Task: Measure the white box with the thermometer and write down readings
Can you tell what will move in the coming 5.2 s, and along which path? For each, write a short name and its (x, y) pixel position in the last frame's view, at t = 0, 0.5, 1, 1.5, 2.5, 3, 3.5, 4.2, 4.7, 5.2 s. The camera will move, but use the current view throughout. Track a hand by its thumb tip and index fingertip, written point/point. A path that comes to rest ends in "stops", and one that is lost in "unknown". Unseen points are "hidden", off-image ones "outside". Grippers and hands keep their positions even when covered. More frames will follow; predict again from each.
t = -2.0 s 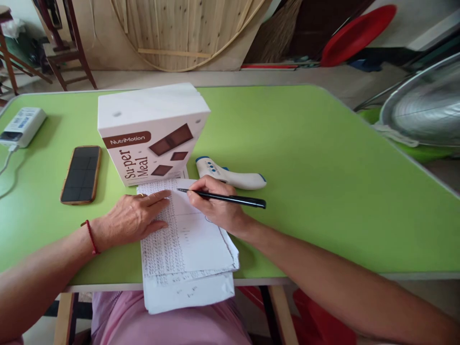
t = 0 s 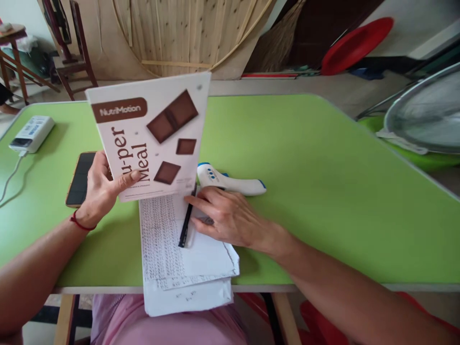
white Super Meal box: (152, 142) (164, 162) (165, 163) (167, 164) (167, 164) (169, 163) (168, 163) (166, 164) (159, 144) (164, 147)
white and blue infrared thermometer: (229, 182) (218, 178) (227, 171) (185, 230) (187, 233) (187, 233) (187, 232) (226, 185) (215, 185) (228, 184)
black pen: (188, 216) (198, 225) (198, 225) (198, 225) (198, 225) (198, 225) (198, 225) (198, 225) (198, 225) (192, 225)
left hand: (143, 176)/(123, 156) (148, 186)/(141, 166) (153, 186)/(148, 173) (154, 189)/(149, 173) (156, 190)/(151, 177) (156, 193)/(151, 177) (156, 191)/(153, 179) (153, 194)/(150, 173) (146, 181)/(134, 154) (144, 180)/(115, 148)
right hand: (192, 214)/(185, 202) (220, 195)/(211, 194) (221, 186)/(224, 177) (178, 257)/(169, 239) (173, 257)/(176, 244) (174, 258)/(175, 244) (172, 257)/(174, 242) (223, 194)/(214, 185) (216, 193)/(205, 184) (203, 199)/(192, 207)

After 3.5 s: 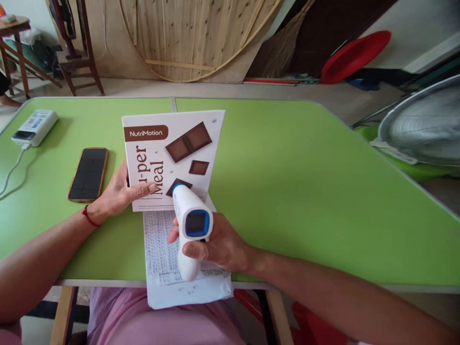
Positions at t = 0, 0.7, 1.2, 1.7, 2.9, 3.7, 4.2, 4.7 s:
white Super Meal box: (172, 161) (170, 162) (163, 142) (168, 145) stops
white and blue infrared thermometer: (190, 227) (227, 184) (218, 183) (231, 183) stops
black pen: (201, 221) (201, 221) (201, 221) (195, 221) (220, 203) stops
left hand: (161, 187)/(157, 176) (156, 190)/(153, 170) (150, 178)/(138, 150) (148, 176)/(121, 143) (168, 224)/(170, 212) stops
right hand: (175, 252)/(175, 238) (224, 194)/(215, 185) (218, 192)/(207, 182) (205, 197)/(194, 204) (188, 198)/(191, 201) stops

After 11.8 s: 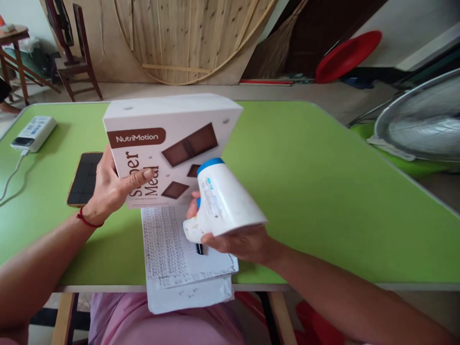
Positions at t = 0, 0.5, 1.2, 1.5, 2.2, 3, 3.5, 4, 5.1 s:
white Super Meal box: (171, 153) (186, 170) (185, 169) (185, 169) (159, 145) (162, 146) (168, 145) (171, 142) (171, 142)
white and blue infrared thermometer: (221, 201) (211, 210) (210, 211) (211, 209) (234, 186) (222, 183) stops
black pen: (200, 248) (200, 248) (200, 248) (200, 248) (200, 248) (200, 248) (190, 226) (228, 200) (221, 203)
left hand: (158, 173)/(139, 146) (170, 189)/(154, 162) (169, 190)/(156, 162) (169, 189)/(157, 161) (149, 171)/(138, 145) (153, 175)/(142, 150) (151, 190)/(146, 163) (141, 167)/(120, 138) (178, 224)/(169, 217)
right hand: (198, 242)/(191, 220) (196, 252)/(192, 228) (192, 248)/(193, 227) (195, 246)/(194, 228) (219, 210)/(217, 178) (228, 193)/(213, 173) (202, 199)/(193, 206) (192, 198)/(194, 196) (189, 198)/(192, 203)

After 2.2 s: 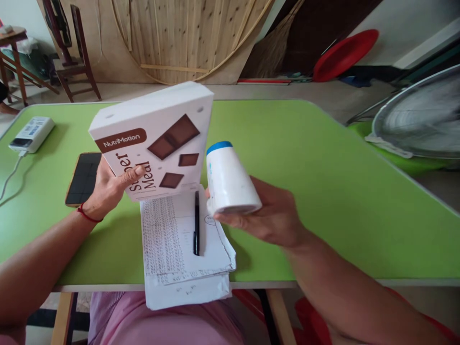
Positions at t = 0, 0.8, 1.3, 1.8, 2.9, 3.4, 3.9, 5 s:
white Super Meal box: (156, 145) (159, 146) (166, 145) stops
white and blue infrared thermometer: (229, 184) (218, 182) stops
black pen: (197, 223) (197, 223) (189, 225) (228, 199) (222, 203) (222, 202) (222, 203) (228, 200)
left hand: (146, 171)/(135, 145) (150, 175)/(140, 150) (149, 190)/(143, 163) (138, 167)/(117, 138) (176, 224)/(167, 216) stops
right hand: (215, 209)/(213, 177) (225, 192)/(210, 172) (199, 198)/(191, 206) (189, 197)/(192, 195) (186, 198)/(190, 203) (188, 197)/(191, 202) (188, 198)/(192, 202) (191, 195)/(196, 200)

